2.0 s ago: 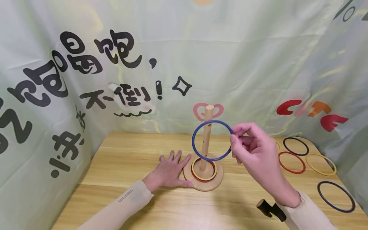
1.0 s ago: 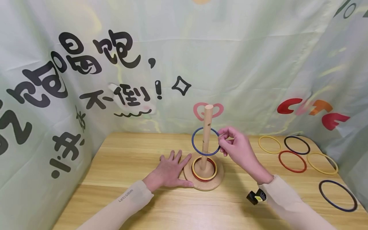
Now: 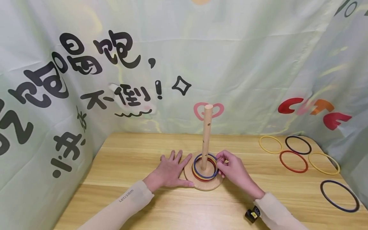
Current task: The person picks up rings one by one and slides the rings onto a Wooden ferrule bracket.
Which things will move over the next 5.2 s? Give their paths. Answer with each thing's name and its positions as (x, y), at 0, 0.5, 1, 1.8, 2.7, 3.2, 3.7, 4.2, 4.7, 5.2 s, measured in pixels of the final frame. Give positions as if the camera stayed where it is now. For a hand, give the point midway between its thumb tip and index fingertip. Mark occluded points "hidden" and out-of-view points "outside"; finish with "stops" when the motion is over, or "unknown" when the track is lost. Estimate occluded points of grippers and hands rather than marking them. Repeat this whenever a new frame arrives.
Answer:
yellow plastic ring: (271, 144) (271, 144) (271, 144) (271, 144) (264, 147) (252, 156) (247, 165) (234, 177) (221, 163) (215, 130)
right hand: (221, 163) (221, 164) (242, 154) (268, 149) (263, 153) (256, 160) (254, 165) (245, 171) (240, 154) (236, 122)

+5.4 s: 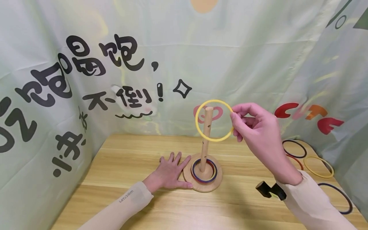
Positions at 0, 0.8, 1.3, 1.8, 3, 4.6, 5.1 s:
yellow plastic ring: (215, 120) (208, 142) (206, 157) (205, 167) (204, 171) stops
blue plastic ring: (334, 199) (334, 199) (334, 199) (334, 199) (334, 199) (313, 193) (283, 186)
right hand: (233, 116) (222, 138) (219, 153) (218, 163) (267, 169) (312, 202) (286, 193)

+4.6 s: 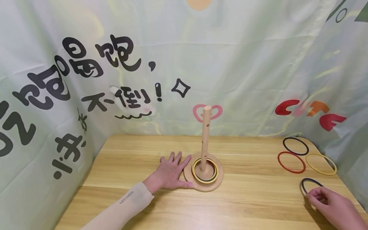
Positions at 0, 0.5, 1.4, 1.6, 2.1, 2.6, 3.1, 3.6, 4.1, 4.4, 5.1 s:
blue plastic ring: (315, 191) (284, 185) (227, 178) (218, 168) (209, 129) (206, 122) (207, 141) (205, 158) (204, 167) stops
right hand: (314, 200) (287, 192) (242, 177) (236, 165) (231, 126) (226, 120) (225, 139) (220, 155) (219, 163) (218, 165) (240, 164)

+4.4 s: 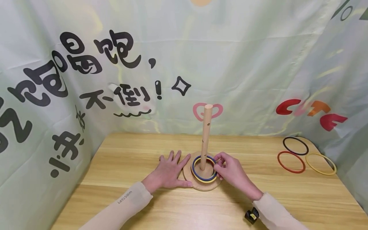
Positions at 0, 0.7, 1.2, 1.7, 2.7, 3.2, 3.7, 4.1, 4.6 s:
red plastic ring: (292, 162) (292, 162) (292, 162) (292, 162) (279, 166) (259, 169) (243, 184) (229, 179) (213, 160)
right hand: (218, 165) (240, 163) (272, 163) (289, 167) (279, 173) (265, 175) (251, 179) (240, 173) (233, 152)

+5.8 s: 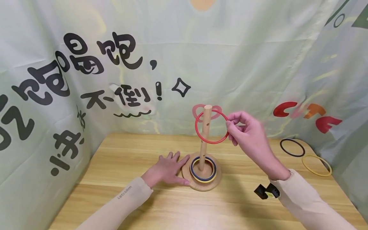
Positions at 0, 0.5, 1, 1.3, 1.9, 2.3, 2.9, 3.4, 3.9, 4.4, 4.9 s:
red plastic ring: (212, 127) (209, 141) (205, 157) (204, 164) (203, 167) stops
dark blue plastic ring: (292, 148) (292, 148) (292, 148) (292, 148) (292, 148) (292, 148) (292, 148) (292, 148) (292, 147) (287, 149) (272, 155)
right hand: (229, 123) (224, 138) (221, 155) (218, 160) (217, 164) (222, 163) (251, 156) (281, 149) (291, 151) (286, 155) (272, 161)

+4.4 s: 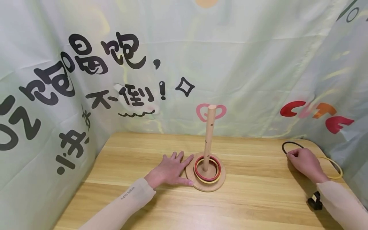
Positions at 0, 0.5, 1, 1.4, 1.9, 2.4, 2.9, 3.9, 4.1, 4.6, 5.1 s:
dark blue plastic ring: (295, 150) (279, 157) (260, 166) (249, 185) (232, 190) (220, 156) (217, 122) (212, 143) (211, 150) (209, 164) (208, 167)
right hand: (294, 156) (278, 162) (267, 171) (259, 181) (247, 182) (242, 149) (238, 120) (228, 143) (227, 149) (220, 158) (222, 162)

